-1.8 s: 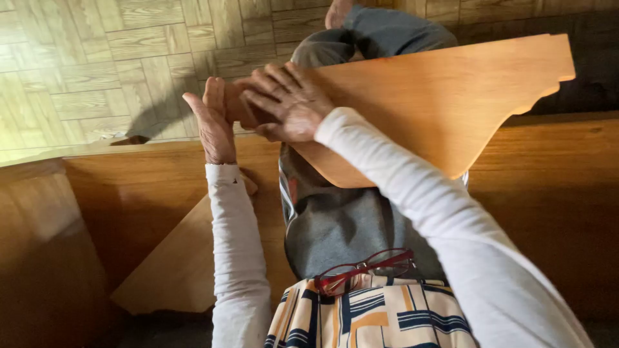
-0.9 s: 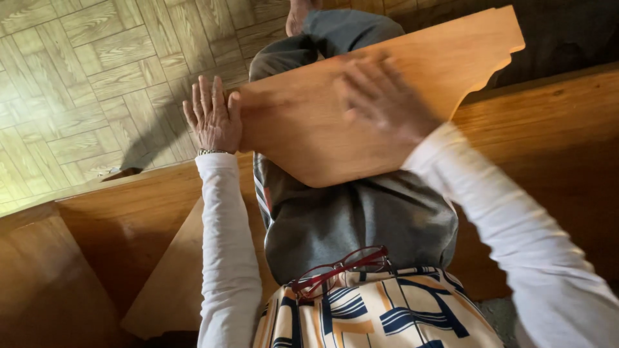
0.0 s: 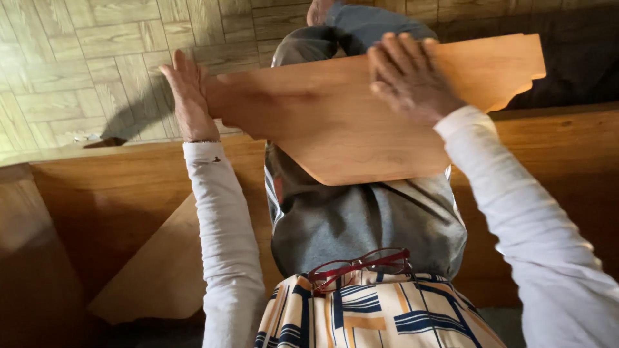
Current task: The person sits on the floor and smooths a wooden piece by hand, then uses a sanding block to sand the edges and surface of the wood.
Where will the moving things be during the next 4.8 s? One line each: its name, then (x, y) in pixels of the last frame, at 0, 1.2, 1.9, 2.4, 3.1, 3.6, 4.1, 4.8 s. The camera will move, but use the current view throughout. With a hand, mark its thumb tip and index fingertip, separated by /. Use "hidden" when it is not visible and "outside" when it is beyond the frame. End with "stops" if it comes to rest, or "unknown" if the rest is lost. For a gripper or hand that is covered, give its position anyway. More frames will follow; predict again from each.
shaped wooden panel: (372, 111) (389, 100) (367, 113) (365, 118) (374, 100) (376, 112) (370, 113) (362, 112)
sanding block: (395, 72) (304, 111) (512, 66) (363, 81) (222, 91) (378, 72) (500, 65) (332, 89)
left hand: (163, 72)/(178, 51) (213, 67)/(212, 51) (215, 59)/(206, 48) (150, 78)/(178, 50) (160, 81)/(170, 55) (239, 70)/(231, 65) (230, 62)/(225, 71) (151, 75)/(197, 52)
right hand: (377, 91)/(374, 52) (296, 140)/(280, 107) (491, 78)/(496, 41) (346, 101)/(335, 64) (223, 119)/(194, 88) (355, 86)/(352, 58) (479, 67)/(496, 32) (315, 107)/(305, 70)

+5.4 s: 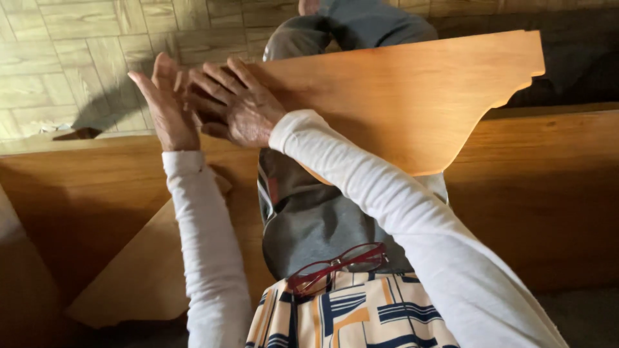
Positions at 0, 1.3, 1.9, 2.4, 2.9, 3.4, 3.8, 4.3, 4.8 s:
shaped wooden panel: (372, 99) (377, 108) (384, 93) (390, 94) (378, 104) (373, 108) (375, 105) stops
sanding block: (221, 99) (483, 59) (288, 75) (276, 89) (485, 88) (440, 113) (336, 130) (226, 102) (274, 130)
left hand: (133, 78)/(163, 49) (238, 56)/(218, 40) (208, 58)/(193, 34) (230, 56)/(209, 33) (244, 57)/(218, 36) (200, 56)/(196, 39) (159, 60)/(206, 41) (136, 70)/(192, 35) (225, 48)/(217, 30)
right hand: (202, 129)/(184, 91) (455, 71)/(466, 31) (263, 100)/(248, 61) (260, 121)/(242, 86) (464, 115)/(461, 78) (422, 140)/(413, 100) (322, 161)/(302, 126) (207, 125)/(190, 91) (256, 157)/(237, 127)

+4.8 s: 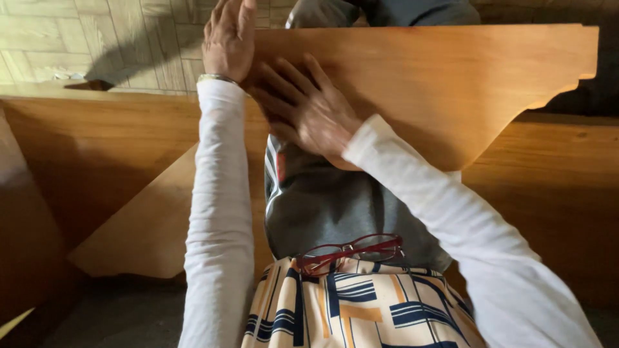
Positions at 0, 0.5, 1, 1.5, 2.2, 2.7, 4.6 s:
sanding block: (288, 102) (463, 145) (428, 135) (298, 94) (297, 90) (485, 139) hidden
left hand: (245, 4)/outside (259, 9)/outside outside (157, 4)/outside (265, 19)/outside (293, 34)/(271, 3) (297, 37)/(277, 11)
right hand: (267, 128)/(250, 93) (435, 175)/(432, 132) (397, 167)/(396, 124) (275, 121)/(262, 81) (272, 119)/(263, 81) (448, 169)/(452, 121) unknown

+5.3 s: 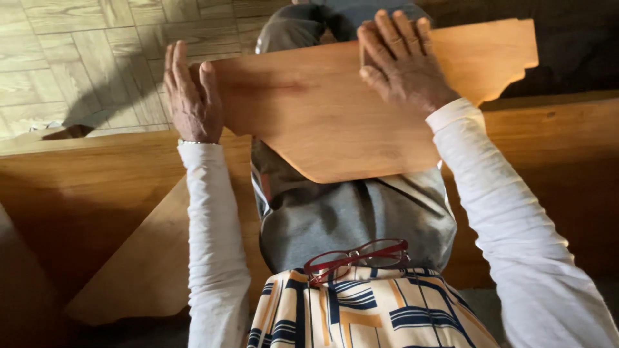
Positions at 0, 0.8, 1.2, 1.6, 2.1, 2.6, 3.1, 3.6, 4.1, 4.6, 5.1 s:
shaped wooden panel: (353, 106) (367, 95) (367, 94) (384, 97) (372, 107) (359, 106) (363, 102) (361, 97) (381, 91) (366, 106) (360, 103)
sanding block: (385, 53) (199, 84) (241, 110) (339, 78) (524, 46) (473, 52) (321, 62) (200, 85) (292, 80) (453, 58) (511, 49)
left hand: (204, 65)/(177, 42) (112, 101)/(117, 63) (176, 79)/(183, 44) (279, 80)/(256, 49) (280, 79)/(256, 45) (236, 75)/(203, 46) (205, 80)/(176, 52) (143, 114)/(137, 88) (219, 66)/(204, 36) (251, 60)/(236, 43) (217, 47)/(212, 59)
right hand: (366, 74)/(364, 31) (183, 108)/(161, 73) (228, 145)/(207, 108) (315, 106)/(308, 66) (499, 43)/(520, 8) (449, 47)/(472, 11) (297, 74)/(297, 34) (179, 106)/(163, 65) (270, 107)/(260, 68) (422, 67)/(432, 30) (489, 43)/(510, 11)

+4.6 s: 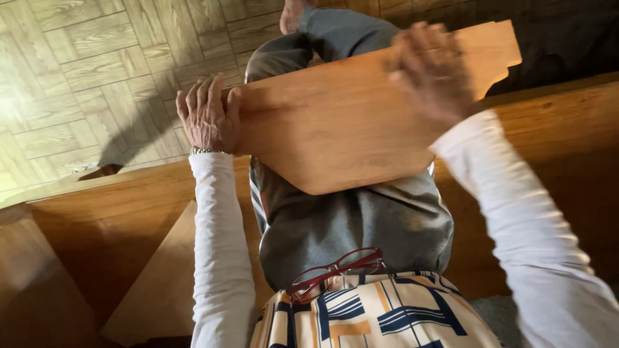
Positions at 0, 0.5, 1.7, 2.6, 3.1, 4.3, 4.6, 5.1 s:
shaped wooden panel: (348, 118) (340, 116) (343, 111) (346, 121) (340, 117) (347, 108) (354, 102) (348, 114)
sanding block: (424, 63) (481, 46) (209, 112) (475, 48) (449, 58) (207, 125) (285, 113) (457, 54)
left hand: (236, 91)/(222, 78) (201, 85)/(201, 94) (151, 102)/(150, 74) (208, 86)/(213, 90) (174, 88)/(195, 84) (123, 123)/(148, 96) (196, 88)/(194, 77) (226, 89)/(203, 76)
right hand: (395, 75)/(398, 41) (457, 45)/(475, 11) (184, 144)/(177, 110) (445, 50)/(457, 28) (425, 66)/(443, 27) (194, 156)/(180, 125) (259, 142)/(252, 109) (429, 67)/(434, 37)

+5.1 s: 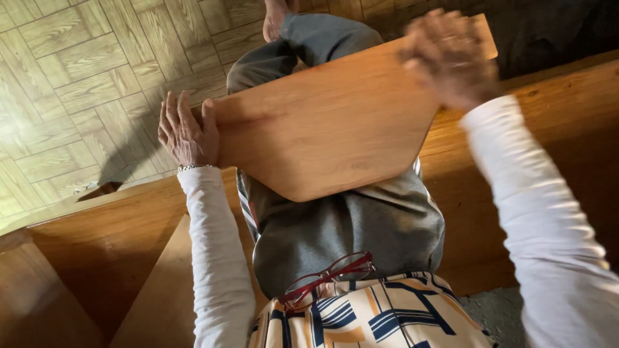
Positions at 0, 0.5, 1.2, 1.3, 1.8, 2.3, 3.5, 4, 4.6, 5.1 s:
shaped wooden panel: (334, 118) (327, 122) (322, 119) (324, 120) (332, 116) (333, 123) (327, 119) (321, 118) (338, 111) (336, 124)
sanding block: (437, 50) (423, 65) (224, 138) (203, 143) (212, 149) (362, 102) (272, 154) (177, 138) (271, 169) (430, 87)
left hand: (209, 103)/(185, 92) (180, 106)/(165, 92) (104, 171)/(133, 141) (105, 174)/(134, 144) (131, 138)/(138, 116) (206, 105)/(188, 96) (117, 155)/(140, 130) (106, 178)/(130, 148) (184, 112)/(178, 99) (193, 105)/(186, 96)
right hand: (409, 65)/(412, 35) (401, 84)/(407, 40) (217, 167)/(194, 133) (195, 175)/(174, 139) (197, 179)/(178, 149) (345, 126)/(339, 95) (262, 185)/(240, 152) (166, 163)/(147, 133) (254, 197)/(237, 165) (405, 107)/(412, 81)

